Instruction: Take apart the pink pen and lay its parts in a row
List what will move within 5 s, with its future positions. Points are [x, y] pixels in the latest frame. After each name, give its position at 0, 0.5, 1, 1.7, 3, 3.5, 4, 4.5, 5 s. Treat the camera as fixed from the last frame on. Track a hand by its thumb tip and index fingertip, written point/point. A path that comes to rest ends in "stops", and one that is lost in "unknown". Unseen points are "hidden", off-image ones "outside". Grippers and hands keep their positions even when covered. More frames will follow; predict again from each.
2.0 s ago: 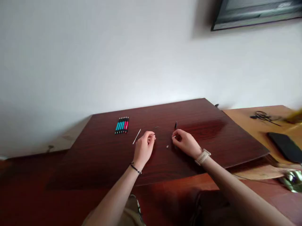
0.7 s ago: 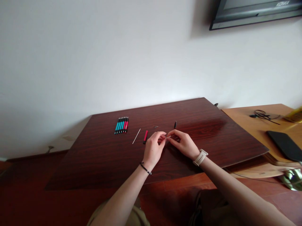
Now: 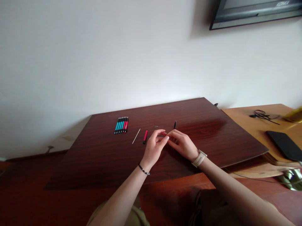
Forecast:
pink pen barrel: [145, 136] [145, 136] [145, 135] [152, 137] [153, 137] [157, 135] [159, 136] [159, 134] [155, 135]
left hand: [168, 138]/[166, 132] [165, 136]/[164, 132] [147, 138]/[146, 135] [148, 142]/[148, 142] [152, 141]/[152, 139] [146, 142]/[148, 137] [147, 142]/[150, 139] [147, 142]/[150, 139] [143, 140]/[146, 137]
right hand: [167, 140]/[166, 140] [167, 139]/[166, 138] [167, 135]/[167, 135] [161, 132]/[165, 130] [152, 141]/[153, 135] [156, 137]/[156, 134] [157, 138]/[156, 134] [158, 135]/[157, 132] [154, 138]/[154, 136]

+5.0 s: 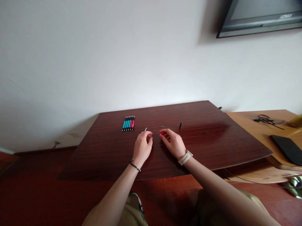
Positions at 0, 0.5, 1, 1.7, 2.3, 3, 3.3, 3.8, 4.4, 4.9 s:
white ink refill: [145, 131] [145, 131] [143, 134] [142, 137] [141, 126] [159, 128] [171, 133] [175, 133] [175, 133] [175, 126]
small metal spring: [162, 126] [162, 126] [162, 126] [162, 126] hidden hidden [174, 129] [173, 130] [168, 131] hidden
left hand: [150, 138]/[152, 135] [145, 136]/[147, 133] [143, 137]/[141, 134] [138, 139]/[138, 142] [143, 132]/[142, 129] [149, 134]/[151, 132] [154, 138]/[158, 136] [154, 137]/[159, 135] [157, 136]/[161, 134] [160, 137]/[160, 131]
right hand: [161, 136]/[160, 134] [162, 142]/[161, 139] [166, 143]/[161, 131] [166, 129]/[161, 125] [165, 130]/[163, 129] [170, 136]/[169, 136] [177, 128]/[177, 128] [175, 130]/[176, 130] [169, 133]/[169, 131] [167, 125]/[166, 126]

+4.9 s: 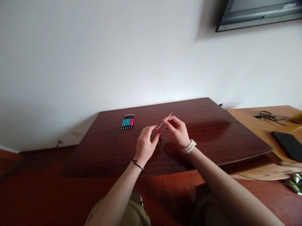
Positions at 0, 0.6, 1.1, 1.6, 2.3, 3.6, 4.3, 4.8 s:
pink pen barrel: [160, 134] [159, 133] [159, 132] [163, 136] [164, 134] [163, 127] stops
white ink refill: [164, 121] [160, 125] [159, 125] [159, 127] [157, 131] [166, 117] stops
left hand: [158, 134]/[158, 128] [160, 135]/[160, 133] [159, 136]/[160, 133] [160, 137]/[160, 134] [151, 134]/[152, 131] [161, 137]/[163, 136] stops
right hand: [165, 122]/[164, 123] [160, 128]/[161, 129] [158, 135]/[158, 132] [164, 135]/[161, 129] [166, 137]/[163, 133] [164, 128]/[164, 125] stops

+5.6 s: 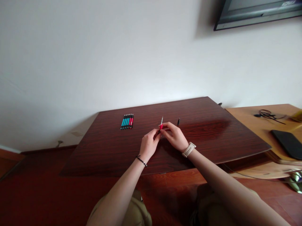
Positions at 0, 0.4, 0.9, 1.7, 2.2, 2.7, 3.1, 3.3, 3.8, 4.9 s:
white ink refill: [162, 121] [164, 123] [166, 122] [171, 123] hidden hidden hidden hidden hidden hidden
black pen grip with tip: [178, 122] [178, 122] [178, 120] [180, 115] [173, 123] [172, 123] [172, 128] [173, 128] [170, 126] [170, 129]
left hand: [161, 134]/[162, 134] [162, 134]/[162, 135] [162, 135]/[163, 136] [163, 136]/[164, 136] [161, 134]/[162, 134] [160, 132]/[161, 132] [158, 132]/[159, 130] [159, 132]/[160, 130] [157, 131]/[157, 129] [152, 129]/[153, 128]
right hand: [162, 130]/[160, 128] [175, 122]/[177, 110] [174, 120]/[176, 115] [180, 115]/[179, 110] [174, 120]/[170, 120] [174, 124]/[174, 122] [172, 127]/[173, 131] [174, 125]/[174, 131] [173, 128]/[173, 125] [174, 126]/[174, 132]

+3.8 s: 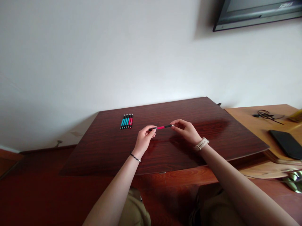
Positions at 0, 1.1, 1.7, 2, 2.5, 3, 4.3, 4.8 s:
left hand: [156, 130]/[157, 128] [151, 129]/[152, 128] [151, 129]/[151, 127] [150, 129]/[151, 126] [151, 129]/[152, 127] [152, 129]/[152, 127] [155, 131]/[155, 134] [156, 132]/[156, 129]
right hand: [172, 128]/[172, 125] [173, 126]/[173, 132] [171, 129]/[170, 128] [171, 128]/[170, 128] [172, 127]/[172, 131] [172, 129]/[172, 126] [172, 126]/[176, 133] [172, 125]/[177, 132]

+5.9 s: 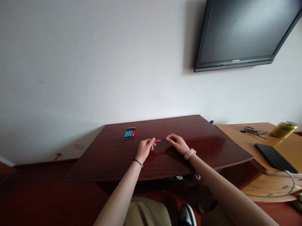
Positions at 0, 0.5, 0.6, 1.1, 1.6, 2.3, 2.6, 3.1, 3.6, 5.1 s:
pink pen barrel: [157, 141] [158, 140] [159, 140] [159, 141] [159, 141] [161, 136] [161, 137] [161, 138] [160, 138] [159, 133]
black pen grip with tip: [164, 140] [165, 139] [165, 139] [166, 140] [166, 140] [167, 136] [166, 136] [166, 136] [165, 137] [165, 134]
left hand: [154, 139]/[155, 147] [156, 142]/[156, 141] [155, 141]/[156, 140] [156, 141]/[157, 142] [156, 141]/[158, 142] [163, 137]/[163, 138] [164, 138]/[164, 137] [163, 137]/[164, 142] [162, 138]/[162, 142] [156, 132]/[156, 131]
right hand: [167, 139]/[167, 140] [168, 138]/[168, 142] [168, 138]/[169, 142] [169, 137]/[171, 144] [169, 137]/[173, 144] [169, 133]/[173, 140] [169, 133]/[170, 140] [168, 133]/[171, 140] [167, 137]/[166, 133] [169, 134]/[166, 134]

